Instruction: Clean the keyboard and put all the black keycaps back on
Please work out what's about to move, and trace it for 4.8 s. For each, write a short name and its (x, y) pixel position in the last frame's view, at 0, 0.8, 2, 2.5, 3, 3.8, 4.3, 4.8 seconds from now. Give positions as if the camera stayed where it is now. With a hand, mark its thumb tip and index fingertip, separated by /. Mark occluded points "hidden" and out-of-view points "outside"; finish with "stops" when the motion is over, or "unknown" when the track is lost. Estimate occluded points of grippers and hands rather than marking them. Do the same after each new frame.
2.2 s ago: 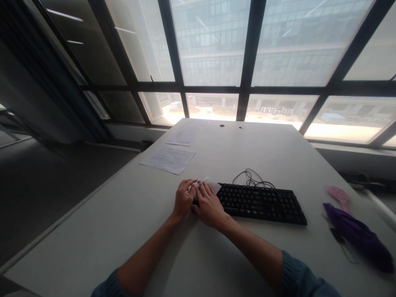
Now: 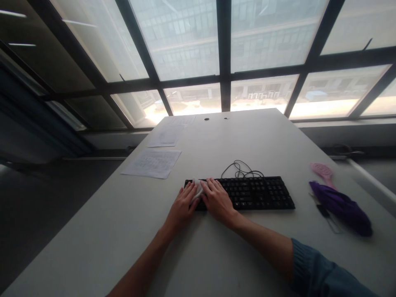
white cleaning wipe: (198, 190) (195, 185) (195, 193) (191, 193) (195, 198) stops
left hand: (196, 198)/(198, 185) (191, 190)/(194, 181) (191, 204)/(196, 194) (188, 198)/(190, 187) (194, 207)/(201, 199) (193, 203)/(197, 190) (195, 206)/(201, 194) (194, 203)/(197, 189)

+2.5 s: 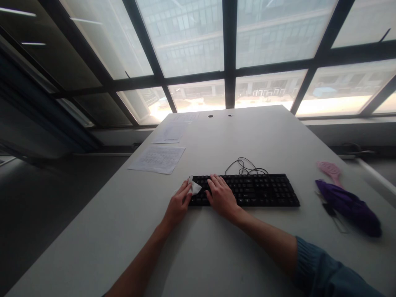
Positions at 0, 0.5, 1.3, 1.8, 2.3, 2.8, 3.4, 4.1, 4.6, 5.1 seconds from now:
white cleaning wipe: (194, 188) (199, 193) (196, 194) (198, 196) (197, 194) (199, 195) (200, 194) (198, 193) (195, 182) (194, 187)
left hand: (191, 193)/(194, 183) (197, 202)/(205, 194) (196, 198)/(201, 185) (198, 201)/(205, 190) (197, 198)/(200, 184) (201, 201)/(205, 187) (201, 201)/(206, 188) (199, 201)/(208, 192) (199, 184)/(198, 173) (200, 192)/(205, 181)

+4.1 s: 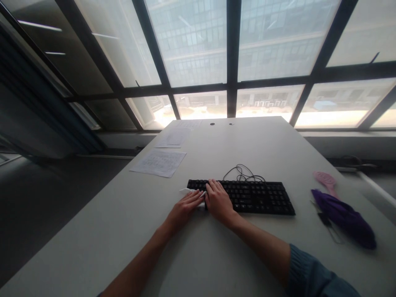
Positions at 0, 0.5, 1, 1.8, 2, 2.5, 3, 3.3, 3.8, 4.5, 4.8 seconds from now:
white cleaning wipe: (196, 197) (194, 186) (193, 191) (190, 195) (190, 196) (192, 195) (194, 198) (193, 198) (192, 197) (192, 198) (188, 197)
left hand: (197, 205)/(206, 196) (197, 189)/(198, 177) (198, 197)/(204, 186) (194, 203)/(195, 188) (193, 203)/(198, 190) (193, 202)/(197, 188) (192, 204)/(201, 197) (191, 203)/(196, 190) (190, 203)/(197, 191) (189, 202)/(196, 190) (185, 202)/(192, 188)

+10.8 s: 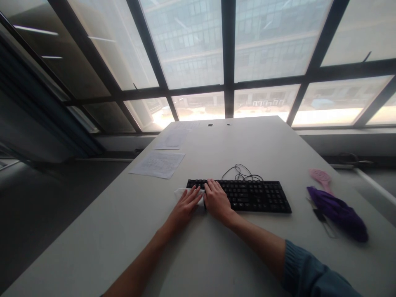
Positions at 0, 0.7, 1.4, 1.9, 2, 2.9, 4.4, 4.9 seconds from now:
left hand: (195, 204)/(204, 194) (191, 203)/(193, 188) (194, 204)/(199, 191) (193, 202)/(198, 191) (193, 203)/(200, 193) (194, 202)/(195, 194) (191, 198)/(192, 188) (189, 199)/(192, 189)
right hand: (205, 193)/(204, 183) (205, 193)/(204, 183) (205, 193)/(204, 183) (205, 193)/(204, 183) (205, 193)/(204, 183) (193, 204)/(189, 192) (199, 201)/(198, 203) (200, 201)/(198, 199)

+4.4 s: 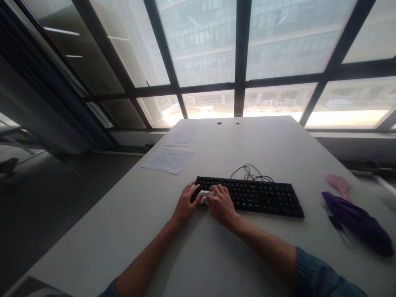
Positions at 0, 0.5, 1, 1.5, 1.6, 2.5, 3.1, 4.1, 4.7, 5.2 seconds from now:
white cleaning wipe: (204, 196) (204, 195) (208, 195) (213, 195) (211, 194) (221, 196) (207, 193) (209, 188) (220, 184) (212, 187)
right hand: (208, 198)/(207, 199) (209, 197)/(206, 196) (214, 197)/(210, 197) (219, 198)/(216, 198) (215, 197)/(212, 198) (226, 205)/(216, 196) (200, 214)/(199, 194) (201, 205)/(204, 187) (214, 196)/(219, 181) (202, 206)/(206, 187)

